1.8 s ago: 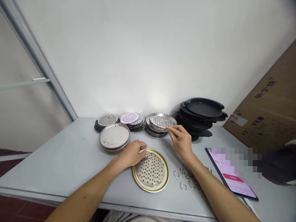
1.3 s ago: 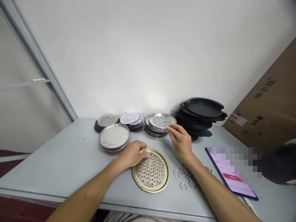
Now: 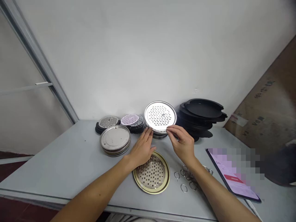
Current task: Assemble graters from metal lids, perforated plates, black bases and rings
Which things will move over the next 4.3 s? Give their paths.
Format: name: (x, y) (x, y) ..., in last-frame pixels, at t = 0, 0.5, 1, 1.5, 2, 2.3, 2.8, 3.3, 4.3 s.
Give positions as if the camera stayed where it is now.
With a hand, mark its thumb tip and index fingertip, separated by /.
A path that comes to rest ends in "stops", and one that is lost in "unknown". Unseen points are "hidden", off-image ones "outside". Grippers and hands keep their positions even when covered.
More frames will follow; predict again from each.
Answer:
silver perforated lid: (160, 117) (154, 138) (153, 154) (150, 152) (151, 164) (152, 168) (151, 170) (151, 165) (149, 170)
left hand: (156, 147)/(156, 131) (146, 144)/(143, 125) (143, 153)/(145, 139) (141, 140)/(141, 139) (144, 154)/(142, 151) (145, 157)/(142, 154) (141, 161)/(141, 155) (142, 159)/(140, 154) (151, 182)/(156, 157)
right hand: (169, 133)/(167, 130) (172, 143)/(174, 140) (166, 144)/(163, 138) (162, 141)/(159, 140) (160, 154)/(161, 156) (159, 157)/(161, 158) (159, 162)/(160, 158) (161, 158)/(159, 148) (161, 176)/(152, 152)

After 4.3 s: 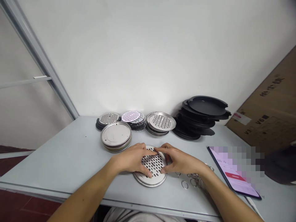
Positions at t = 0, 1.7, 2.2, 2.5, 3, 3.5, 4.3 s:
black plastic base: (208, 105) (208, 105) (209, 105) (210, 105) (211, 104) (178, 120) (149, 166)
left hand: (152, 179)/(157, 154) (156, 154)/(155, 150) (154, 154)/(155, 150) (154, 154)/(155, 150) (151, 150)/(154, 148) (145, 133)/(149, 136) (147, 145)/(149, 144)
right hand: (162, 173)/(153, 149) (205, 120)/(206, 116) unknown

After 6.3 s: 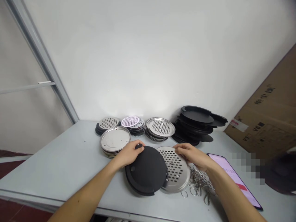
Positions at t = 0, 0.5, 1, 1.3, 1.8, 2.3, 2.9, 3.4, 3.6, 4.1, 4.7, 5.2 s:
silver perforated lid: (172, 168) (195, 176) (169, 169) (165, 170) (163, 169) (159, 169) (157, 169) (156, 169) (154, 169) (152, 170) stops
black plastic base: (146, 170) (145, 166) (145, 173) (143, 175) (142, 177) (140, 176) (139, 177) (139, 179) (138, 180) (138, 182) stops
left hand: (145, 147)/(145, 148) (141, 147)/(143, 147) (148, 150)/(147, 152) (147, 148)/(147, 154) (146, 177)/(150, 147) (135, 195)/(149, 147) (135, 192)/(149, 147) stops
right hand: (175, 151)/(173, 153) (188, 150)/(185, 151) (173, 151)/(170, 151) (172, 154)/(167, 152) (170, 154)/(164, 149) (169, 161)/(163, 151) (172, 187)/(159, 151) (167, 188)/(158, 151) (164, 189)/(157, 150) (159, 191)/(155, 152) (163, 157)/(162, 155) (162, 159)/(161, 162)

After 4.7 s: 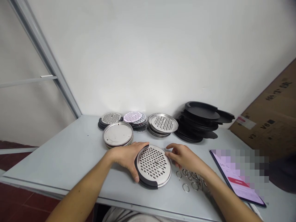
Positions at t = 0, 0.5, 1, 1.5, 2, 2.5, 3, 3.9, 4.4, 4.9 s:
small metal ring: hidden hidden hidden hidden hidden hidden hidden (175, 161) (174, 169) (167, 151)
left hand: (137, 183)/(150, 143) (136, 183)/(150, 144) (136, 183)/(151, 145) (136, 182)/(150, 145) (137, 184)/(150, 145) (149, 154)/(150, 143) (150, 149)/(150, 144) (153, 146)/(156, 147) (155, 151)/(157, 146) (155, 151)/(157, 147)
right hand: (166, 152)/(165, 150) (164, 154)/(163, 157) (165, 155)/(162, 154) (162, 156)/(161, 155) (163, 155)/(161, 153) (187, 155)/(183, 154) (193, 162)/(185, 159) (181, 162)/(175, 159) (181, 171)/(177, 170) (170, 154)/(170, 154)

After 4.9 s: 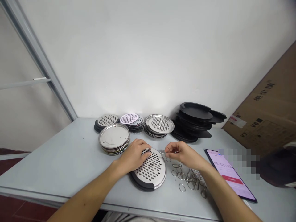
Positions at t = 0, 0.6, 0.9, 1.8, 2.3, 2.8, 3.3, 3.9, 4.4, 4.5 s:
small metal ring: (163, 152) (157, 154) (155, 154) (154, 153) (157, 153) (155, 150) stops
left hand: (151, 153)/(153, 148) (155, 155)/(158, 153) (156, 154)/(157, 154) (154, 153)/(155, 154) (157, 159)/(157, 156) (155, 154)/(156, 153) (152, 147)/(154, 153) (153, 147)/(153, 149) (154, 149)/(153, 149) (154, 150)/(153, 149)
right hand: (166, 155)/(166, 155) (158, 154)/(157, 156) (166, 154)/(164, 156) (171, 159)/(164, 158) (160, 150)/(156, 149) (157, 150)/(153, 149) (155, 150)/(152, 147) (155, 152)/(148, 150) stops

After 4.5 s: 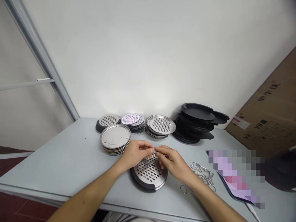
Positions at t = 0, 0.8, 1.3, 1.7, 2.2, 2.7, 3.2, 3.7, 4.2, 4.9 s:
small metal ring: (154, 149) (157, 146) (155, 149) (154, 149) (155, 151) (154, 151) (153, 147) (153, 152) (155, 150) (162, 162)
left hand: (155, 150)/(155, 150) (153, 148)/(154, 151) (153, 149)/(153, 150) (152, 148)/(154, 149) (153, 150)/(155, 151) (151, 148)/(153, 149) (150, 143)/(150, 147) (153, 148)/(153, 152) (153, 146)/(154, 148) (149, 151)/(149, 143)
right hand: (156, 153)/(149, 150) (161, 149)/(154, 149) (159, 152)/(154, 155) (159, 152)/(153, 155) (158, 153)/(154, 161) (158, 151)/(156, 162) (157, 150)/(154, 155) (154, 155)/(159, 152) (157, 153)/(158, 161) (160, 159)/(165, 168)

